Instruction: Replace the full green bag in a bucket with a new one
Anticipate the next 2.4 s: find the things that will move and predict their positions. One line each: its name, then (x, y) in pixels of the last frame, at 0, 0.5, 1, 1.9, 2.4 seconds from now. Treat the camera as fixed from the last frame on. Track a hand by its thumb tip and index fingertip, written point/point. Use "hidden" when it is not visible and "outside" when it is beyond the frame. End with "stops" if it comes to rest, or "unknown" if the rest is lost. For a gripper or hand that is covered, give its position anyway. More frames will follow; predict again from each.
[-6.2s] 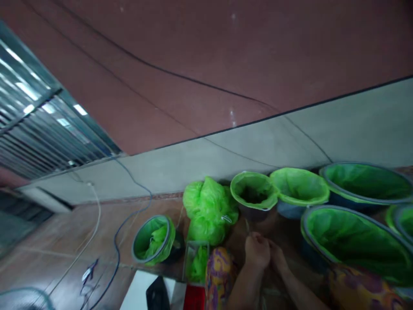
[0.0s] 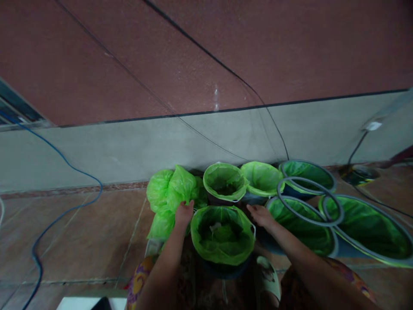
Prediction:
full green drawstring bag: (223, 235) (224, 236) (225, 232) (219, 239) (216, 227)
left hand: (192, 202)/(187, 203) (195, 214)/(198, 215) (187, 212)/(185, 207) (209, 263)/(214, 261) (185, 231)/(193, 231)

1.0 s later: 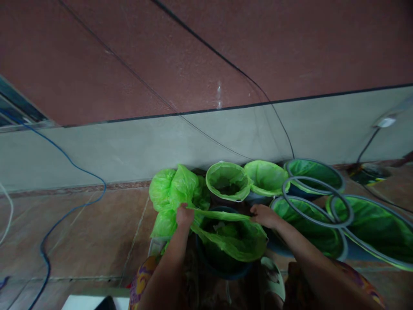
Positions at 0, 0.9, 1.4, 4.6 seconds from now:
full green drawstring bag: (228, 232) (222, 239) (219, 228) (220, 239)
left hand: (189, 212)/(187, 207) (212, 264)/(217, 262) (188, 232)/(196, 232) (178, 226)/(183, 225)
right hand: (252, 220)/(249, 216) (230, 212)/(225, 214) (244, 200)/(242, 202) (226, 223)/(223, 213)

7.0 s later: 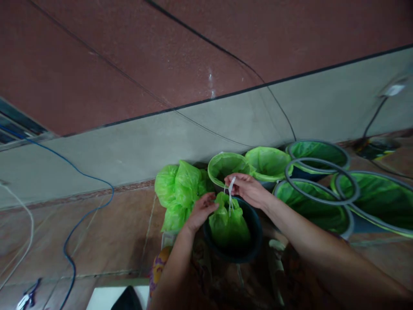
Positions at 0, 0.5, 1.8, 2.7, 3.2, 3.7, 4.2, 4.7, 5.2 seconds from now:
left hand: (219, 205)/(217, 196) (236, 205)/(241, 213) (225, 205)/(228, 207) (223, 200)/(227, 201) (218, 202)/(220, 205) (215, 200)/(215, 207) (230, 204)/(230, 206) (227, 197)/(227, 201) (223, 204)/(225, 202)
right hand: (228, 181)/(224, 185) (229, 174)/(225, 171) (238, 218)/(238, 223) (226, 203)/(223, 205) (245, 195)/(242, 198) (248, 197)/(247, 198) (223, 201)/(225, 205) (225, 198)/(225, 203) (232, 205)/(232, 210)

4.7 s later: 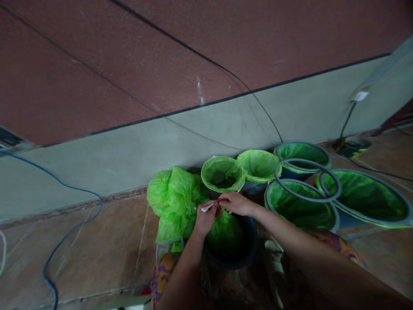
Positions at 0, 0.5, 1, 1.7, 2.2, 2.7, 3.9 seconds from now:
full green drawstring bag: (225, 232) (224, 232) (228, 233) (227, 231) (228, 237) (225, 232) (159, 187)
left hand: (220, 202)/(222, 206) (217, 209)/(219, 207) (218, 206)/(217, 199) (213, 216)/(215, 217) (224, 228)/(225, 215) unknown
right hand: (219, 203)/(219, 208) (226, 210)/(227, 214) (220, 206)/(222, 214) (234, 210)/(232, 209) (225, 213)/(222, 216) (222, 229)/(210, 203) (183, 185)/(187, 177)

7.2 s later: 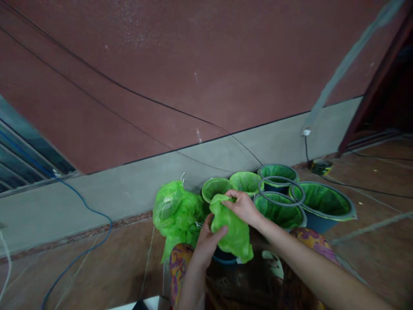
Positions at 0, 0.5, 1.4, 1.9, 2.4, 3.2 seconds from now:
empty green plastic bag: (231, 229) (233, 218) (254, 215) (266, 214) (268, 211) (299, 223)
left hand: (224, 223)/(222, 216) (193, 225)/(194, 222) (244, 243)/(249, 254) (220, 253)/(229, 250) (210, 224)/(208, 217) (272, 284)/(272, 270)
right hand: (223, 201)/(225, 203) (260, 182)/(262, 183) (224, 220)/(225, 210) (290, 188)/(282, 175) (319, 192)/(310, 174) (359, 199)/(351, 185)

